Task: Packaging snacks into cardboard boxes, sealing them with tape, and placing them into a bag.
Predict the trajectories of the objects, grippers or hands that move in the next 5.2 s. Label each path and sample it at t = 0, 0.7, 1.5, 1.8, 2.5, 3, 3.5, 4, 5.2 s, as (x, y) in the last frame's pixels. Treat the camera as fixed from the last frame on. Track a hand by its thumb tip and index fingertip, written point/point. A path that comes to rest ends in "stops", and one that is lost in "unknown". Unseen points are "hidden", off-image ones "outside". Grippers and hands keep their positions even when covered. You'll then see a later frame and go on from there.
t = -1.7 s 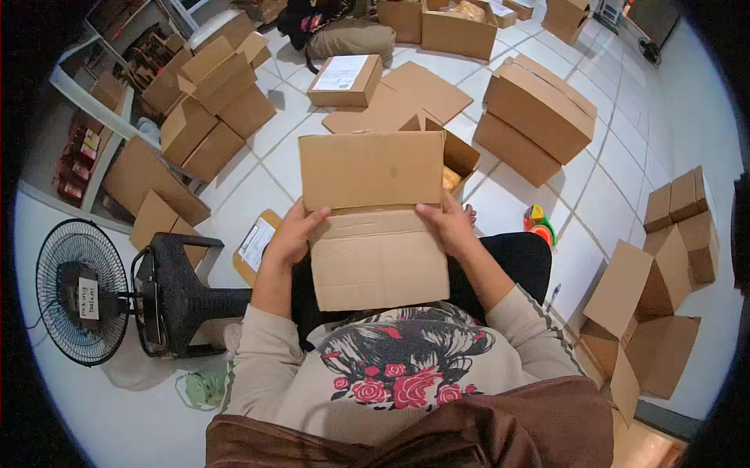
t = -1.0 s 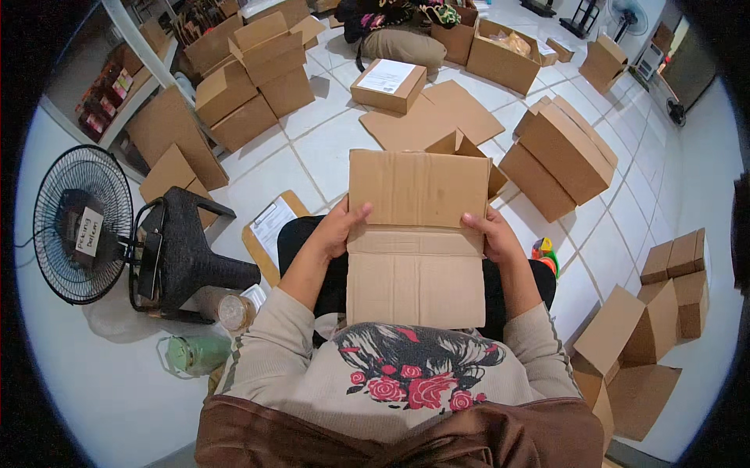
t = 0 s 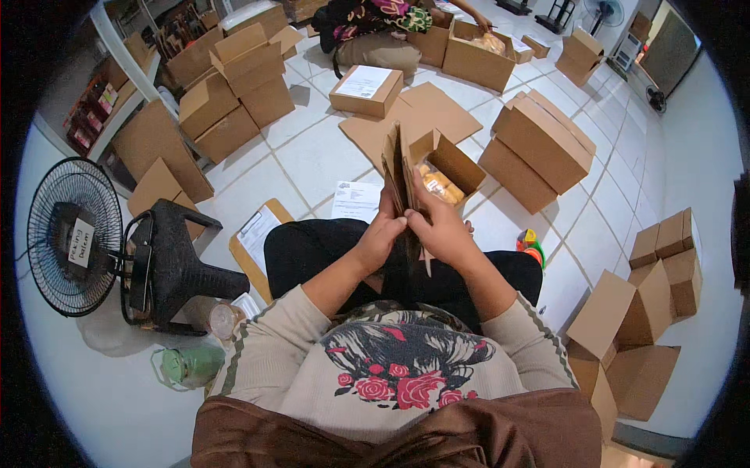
small creased cardboard piece: (403, 201) (383, 210) (427, 255) (423, 244) (456, 148) (445, 168) (437, 181) (440, 179) hidden
small cardboard box of snacks: (444, 173) (444, 173) (444, 173) (444, 173) (438, 147) (431, 151) (430, 159) (438, 163) (426, 165)
left hand: (407, 220)/(404, 178) (355, 182)/(361, 172) (398, 265)/(434, 257) (402, 223)/(404, 208) (424, 185)/(416, 154) (404, 220)/(408, 218) (422, 221)/(425, 217) (432, 182)/(434, 182) (422, 211)/(419, 204)
right hand: (409, 214)/(418, 169) (419, 214)/(423, 203) (440, 224)/(427, 220) (439, 223)/(438, 204) (466, 152)/(475, 144) (447, 178)/(451, 170) (437, 186)/(442, 180) (441, 188)/(444, 179) (439, 185)/(437, 183)

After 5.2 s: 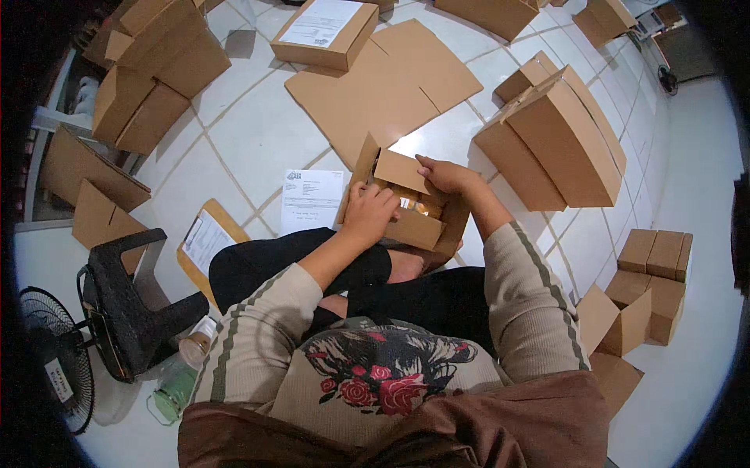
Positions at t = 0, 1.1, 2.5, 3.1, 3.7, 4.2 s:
left hand: (396, 214)/(392, 205) (413, 218)/(417, 188) (363, 149)/(376, 146) (365, 159)/(378, 152) (366, 165)/(371, 154) (365, 157)/(375, 159)
right hand: (419, 168)/(417, 160) (446, 203)/(454, 166) (461, 163)/(446, 161) (377, 197)/(392, 161) (367, 229)/(384, 176) (384, 214)/(385, 182)

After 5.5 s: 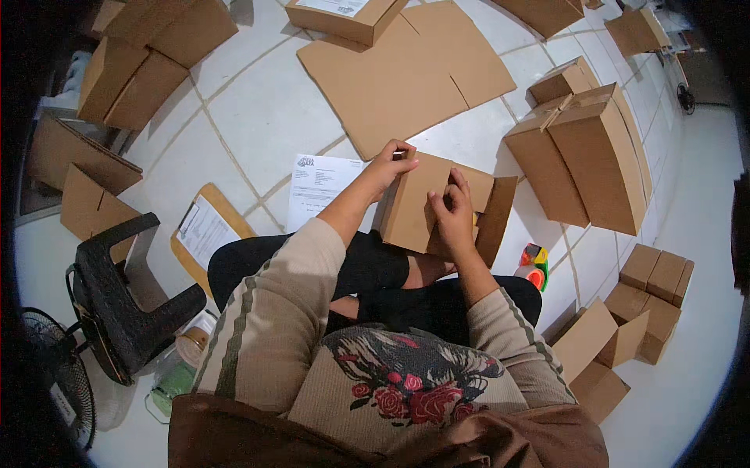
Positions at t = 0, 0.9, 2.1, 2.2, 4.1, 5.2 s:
small creased cardboard piece: hidden (434, 157) (578, 260) (580, 259) (506, 144) (234, 77)
small cardboard box of snacks: (443, 208) (439, 200) (500, 192) (500, 192) hidden hidden
white printed paper sheet: (321, 191) (321, 191) (313, 162) (291, 156) (243, 223) hidden
left hand: (419, 161)/(413, 148) (389, 187)/(397, 179) (287, 164)/(274, 147) (270, 159)/(252, 141) (276, 300)/(267, 285) (218, 118)/(182, 149)
right hand: (432, 192)/(441, 196) (451, 163)/(453, 143) (591, 279)/(596, 262) (595, 282)/(600, 265) (488, 80)/(489, 82) (206, 46)/(219, 51)

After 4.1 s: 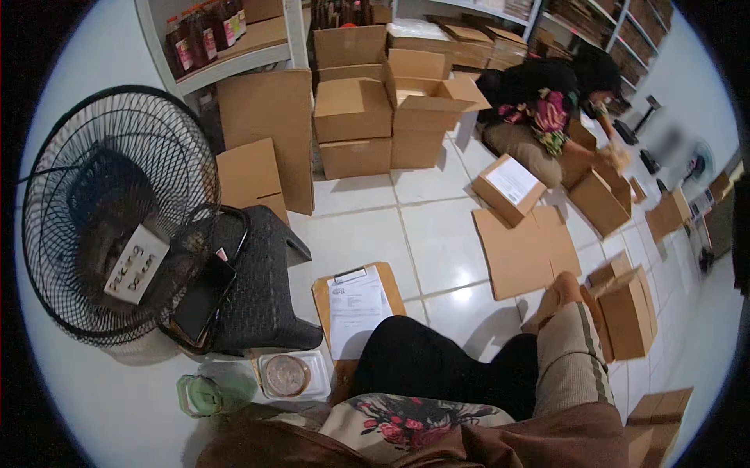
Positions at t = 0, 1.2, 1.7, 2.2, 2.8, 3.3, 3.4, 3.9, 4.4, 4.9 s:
small creased cardboard piece: (541, 311) (419, 212) stops
large cardboard sheet with torn edge: hidden hidden hidden hidden hidden (316, 33) (319, 26) (394, 7) (418, 99) (515, 215)
left hand: (354, 385)/(353, 369) (358, 226)/(315, 227) (366, 230)/(318, 234) (368, 235)/(321, 238) (368, 229)/(322, 233) (370, 230)/(324, 232) (370, 230)/(324, 232) (366, 230)/(320, 231) (341, 183)/(329, 192) (505, 216)/(496, 207)
right hand: (538, 268)/(537, 270) (437, 184)/(428, 190) (345, 45)/(344, 40) (346, 47)/(347, 44) (307, 53)/(316, 54) (311, 46)/(321, 48) (314, 29)/(322, 29) outside/(441, 2) (493, 106)/(490, 112) (554, 236)/(545, 216)

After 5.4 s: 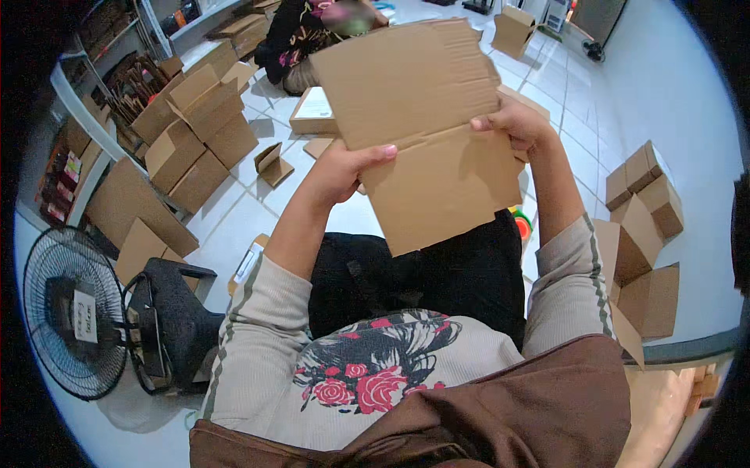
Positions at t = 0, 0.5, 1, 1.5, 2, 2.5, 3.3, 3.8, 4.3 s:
large cardboard sheet with torn edge: (420, 137) (437, 105) (408, 143) (379, 182) (297, 253) (309, 266) (342, 254) (407, 199) (466, 115)
left hand: (389, 147)/(389, 127) (390, 129)/(310, 110) (310, 183)/(314, 153) (352, 189)/(342, 175) (315, 281)/(298, 273) (317, 304)/(303, 290) (357, 297)/(342, 258) (405, 219)/(388, 204) (427, 173)/(429, 164)
right hand: (470, 119)/(456, 96) (465, 99)/(465, 88) (530, 100)/(517, 91) (428, 164)/(417, 166) (330, 282)/(312, 249) (335, 301)/(308, 266) (357, 256)/(345, 249) (438, 213)/(425, 195) (473, 131)/(473, 126)

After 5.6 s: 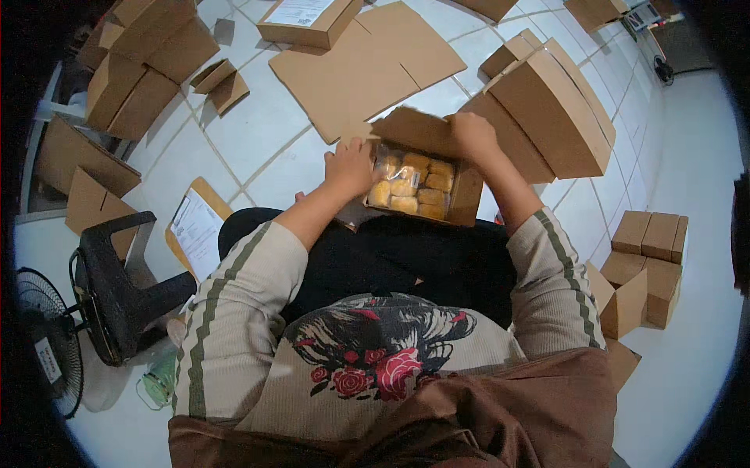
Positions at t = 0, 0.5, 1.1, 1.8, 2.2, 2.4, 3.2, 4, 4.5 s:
large cardboard sheet with torn edge: (416, 131) (394, 156) (278, 262) (281, 288) (284, 301) (285, 309) (295, 316) (295, 307) (253, 299)
left hand: (381, 173)/(365, 146) (364, 140)/(353, 115) (223, 305)/(222, 264) (223, 304)/(212, 269) (240, 309)/(218, 270) (246, 311)/(229, 295) (261, 325)/(251, 302) (281, 311)/(270, 281) (233, 287)/(224, 254)
right hand: (456, 129)/(455, 128) (434, 181)/(422, 136) (361, 232)/(346, 205) (300, 238)/(266, 205) (306, 261)/(290, 238) (308, 266)/(304, 249) (320, 288)/(299, 272) (319, 278)/(304, 224) (257, 277)/(234, 260)

